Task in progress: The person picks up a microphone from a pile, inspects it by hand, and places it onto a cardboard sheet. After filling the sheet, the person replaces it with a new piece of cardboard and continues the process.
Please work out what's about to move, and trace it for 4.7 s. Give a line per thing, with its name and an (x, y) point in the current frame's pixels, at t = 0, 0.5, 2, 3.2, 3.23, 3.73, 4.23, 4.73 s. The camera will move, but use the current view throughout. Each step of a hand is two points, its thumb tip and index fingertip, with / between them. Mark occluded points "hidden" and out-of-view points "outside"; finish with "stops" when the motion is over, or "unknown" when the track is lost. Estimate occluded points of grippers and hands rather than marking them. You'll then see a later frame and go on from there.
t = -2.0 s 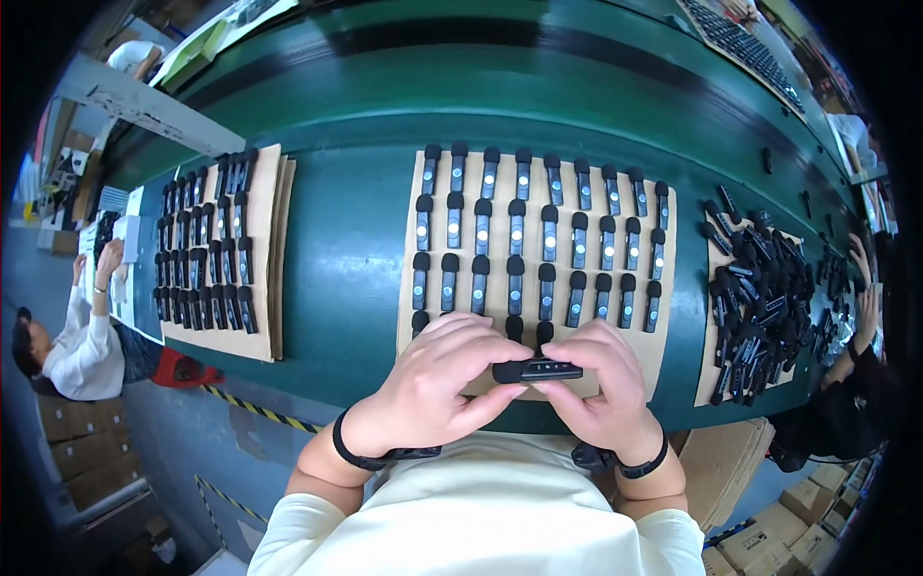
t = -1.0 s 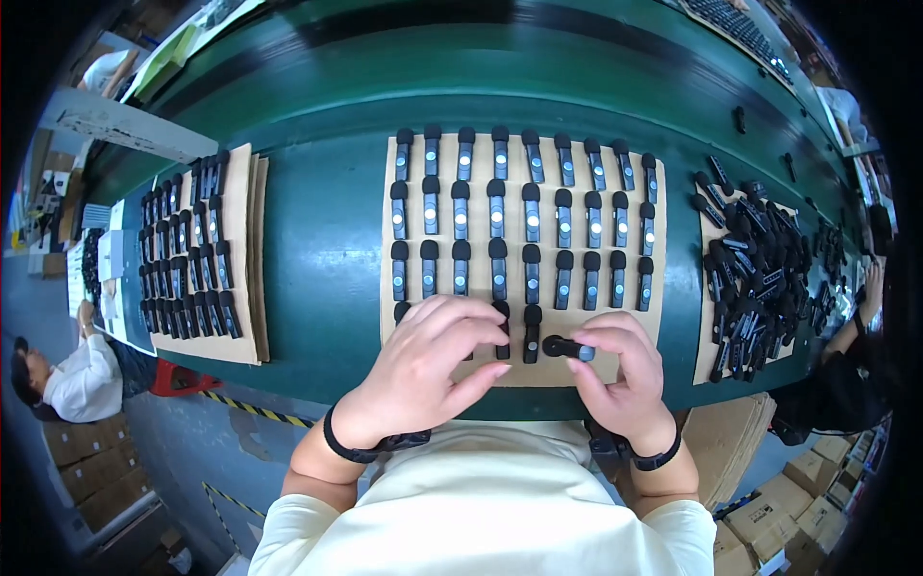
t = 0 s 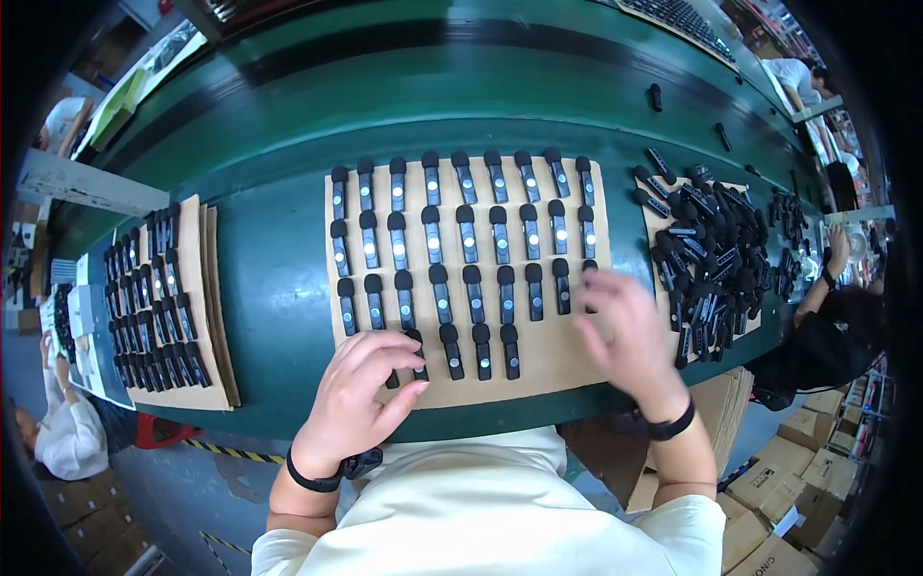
black clip-on microphone: (660, 164) (660, 160) (451, 401) (555, 360) (560, 355) (540, 364) (538, 338) (538, 338)
black clip-on microphone: (754, 171) (754, 171) (754, 171) (754, 171) (754, 171) (754, 171) (754, 171) (709, 152)
right hand: (587, 321)/(587, 297) (663, 165)/(670, 149) (481, 399)/(487, 364) (564, 369)/(565, 353) (567, 370)/(569, 355) (548, 391)/(548, 386) (558, 374)/(558, 358) (663, 161)/(661, 140)

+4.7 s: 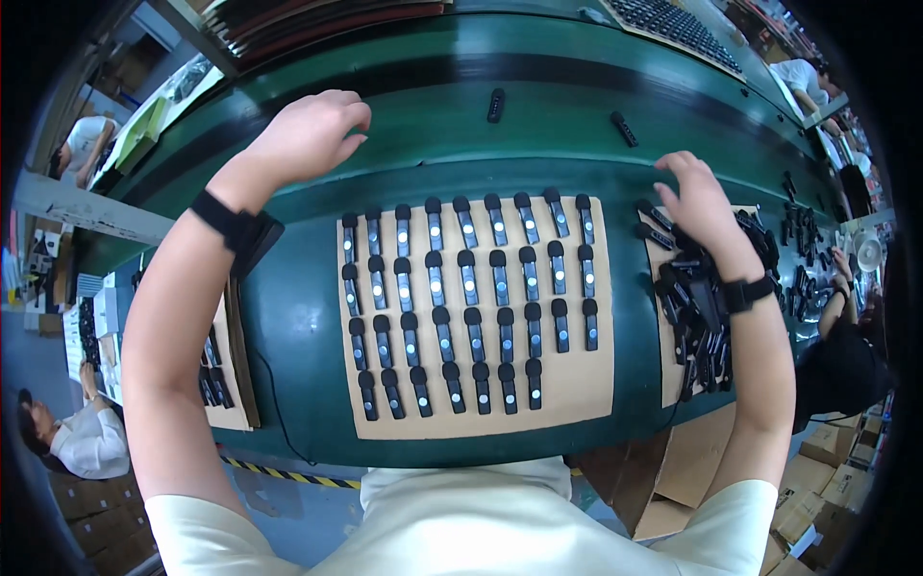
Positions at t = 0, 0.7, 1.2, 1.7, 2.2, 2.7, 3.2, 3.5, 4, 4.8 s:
black clip-on microphone: (625, 128) (625, 128) (562, 108) (600, 92) (574, 407) (495, 456) (488, 435) (495, 425) (567, 384) (562, 366)
black clip-on microphone: (496, 105) (496, 105) (436, 87) (378, 73) (274, 383) (388, 437) (435, 426) (449, 420) (446, 418) (491, 431)
left hand: (352, 138)/(354, 125) (400, 102)/(409, 91) (426, 112)/(446, 102) (385, 101)/(398, 82) (310, 379)/(296, 360) (434, 428)/(432, 404) (477, 431)/(476, 403) (471, 429)/(473, 405) (447, 433)/(453, 409) (476, 446)/(481, 422)
right hand: (666, 189)/(662, 167) (675, 176)/(672, 161) (606, 144)/(596, 126) (632, 122)/(627, 105) (554, 409)/(557, 373) (494, 437)/(496, 415) (498, 426)/(498, 403) (520, 422)/(520, 400) (566, 397)/(583, 392) (498, 450)/(499, 416)

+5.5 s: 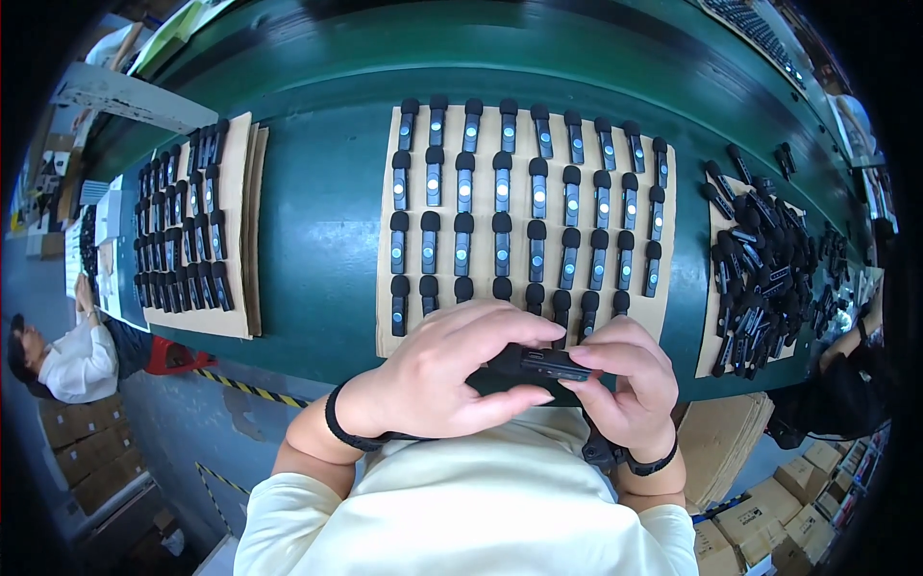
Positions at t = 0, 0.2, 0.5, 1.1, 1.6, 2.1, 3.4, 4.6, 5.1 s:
black clip-on microphone: (545, 363) (545, 360) (546, 356) (545, 357) (549, 360) (642, 327) (643, 319) stops
brown cardboard sheet: hidden hidden hidden hidden hidden (729, 436) (706, 429) (702, 434) (778, 479)
left hand: (535, 383)/(548, 343) (540, 379)/(556, 340) (542, 374)/(560, 337) (536, 372)/(556, 335) (519, 376)/(537, 349) (464, 344)/(473, 317) (453, 327)/(461, 311) (455, 341)/(466, 325) (485, 347)/(496, 328)
right hand: (557, 379)/(573, 351) (560, 376)/(571, 348) (571, 372)/(575, 335) (572, 372)/(578, 339) (560, 372)/(566, 343) (633, 345)/(647, 347) (705, 457)/(716, 460) (699, 455)/(707, 462) (799, 528)/(807, 524)

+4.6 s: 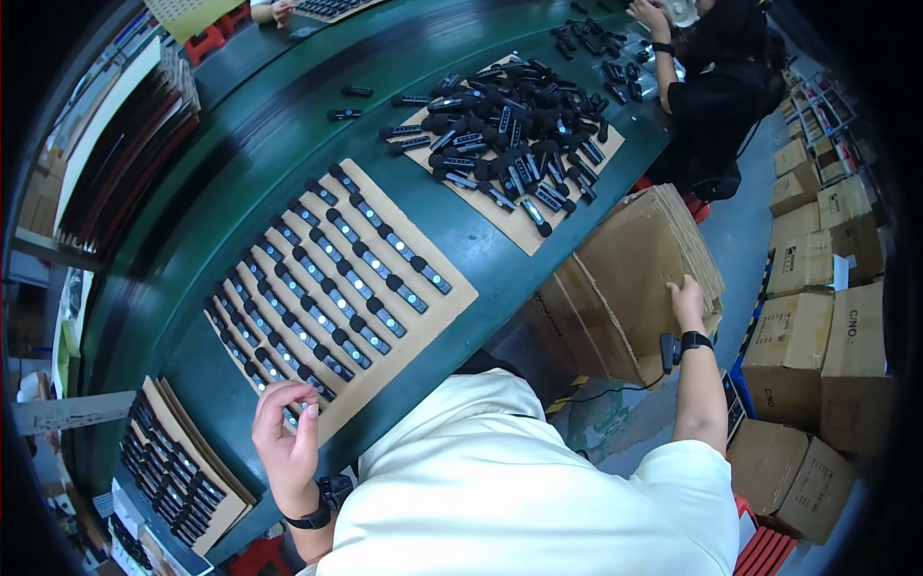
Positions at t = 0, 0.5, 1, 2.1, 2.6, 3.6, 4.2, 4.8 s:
brown cardboard sheet: (649, 271) (728, 219) hidden (319, 302) stops
black clip-on microphone: (345, 114) (345, 114) (345, 114) (345, 114) (345, 114) (250, 202) (216, 245) (242, 297)
black clip-on microphone: (358, 91) (358, 91) (358, 91) (358, 91) (358, 91) (278, 163) (264, 194) (245, 266)
left hand: (312, 405)/(306, 391) (321, 394)/(314, 378) (292, 402)/(286, 379) (276, 389)/(262, 381) (241, 392)/(231, 384) (250, 210)/(249, 198) (215, 265)/(199, 255) (201, 345)/(176, 325)
right hand: (669, 284)/(682, 281) (798, 216)/(802, 203) unknown

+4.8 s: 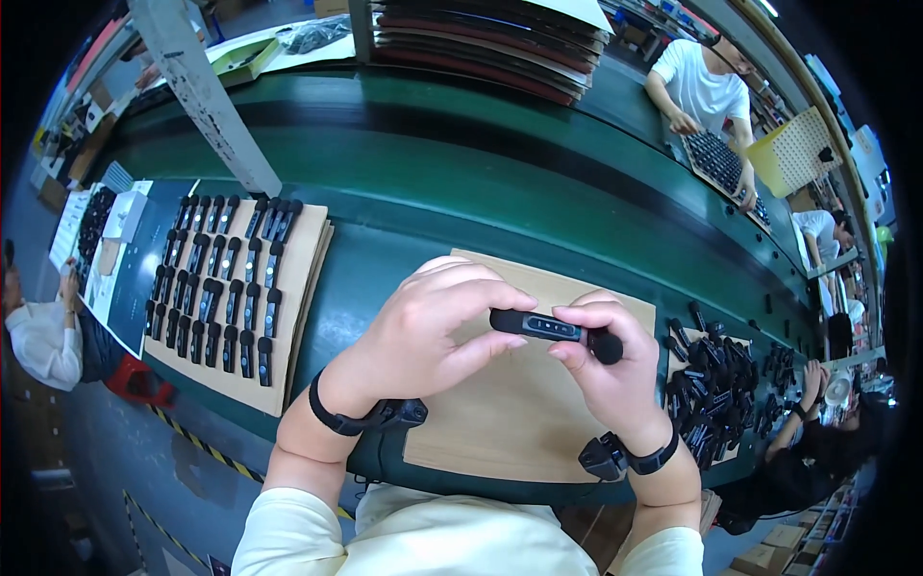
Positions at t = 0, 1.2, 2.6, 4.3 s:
black clip-on microphone: (537, 325) (519, 307) (464, 273) (468, 259)
black clip-on microphone: (604, 346) (592, 340) (554, 318) (547, 336)
left hand: (512, 345)/(524, 308) (505, 315)/(504, 276) (475, 255)/(468, 236) (522, 359)/(530, 319)
right hand: (542, 352)/(554, 314) (549, 345)/(558, 309) (550, 342)/(559, 313) (549, 360)/(562, 331)

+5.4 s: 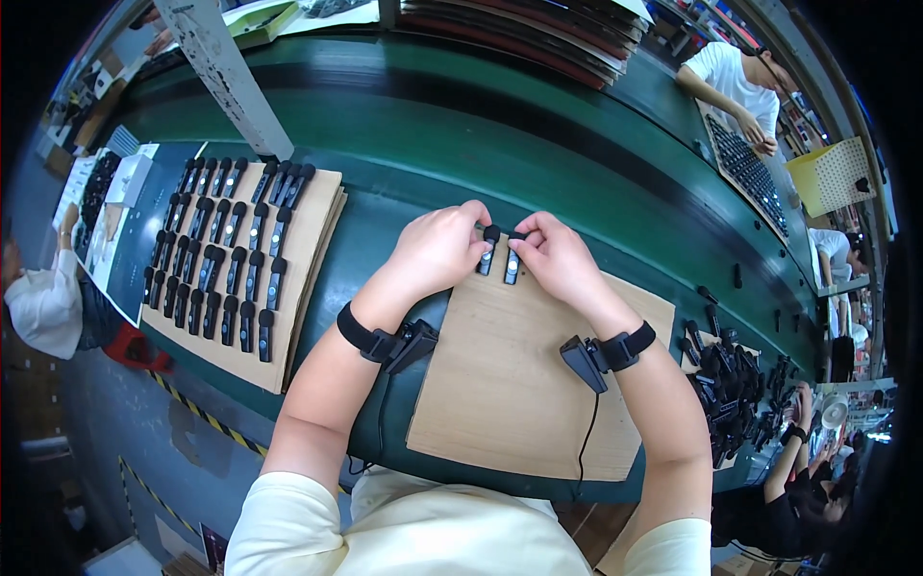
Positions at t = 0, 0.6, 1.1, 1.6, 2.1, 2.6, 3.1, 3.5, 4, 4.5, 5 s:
black clip-on microphone: (707, 295) (707, 295) (691, 280) (633, 251) (590, 313) (586, 328) (583, 334) (579, 328) (565, 306) (551, 289) (541, 265)
left hand: (481, 245)/(480, 229) (483, 246)/(478, 227) (494, 242)/(480, 231) (534, 283)/(526, 262) (556, 330)/(573, 292) (552, 341)/(569, 304) (548, 341)/(568, 309) (554, 342)/(570, 307) (548, 305)/(548, 279) (539, 271)/(530, 234) (495, 237)/(480, 208)
right hand: (514, 244)/(524, 235) (553, 245)/(563, 235) (688, 280)/(692, 280) (607, 257)/(620, 239) (577, 339)/(594, 303) (579, 343)/(597, 309) (578, 347)/(596, 314) (583, 345)/(602, 312) (571, 343)/(589, 308) (549, 282)/(551, 254) (548, 252)/(552, 244)

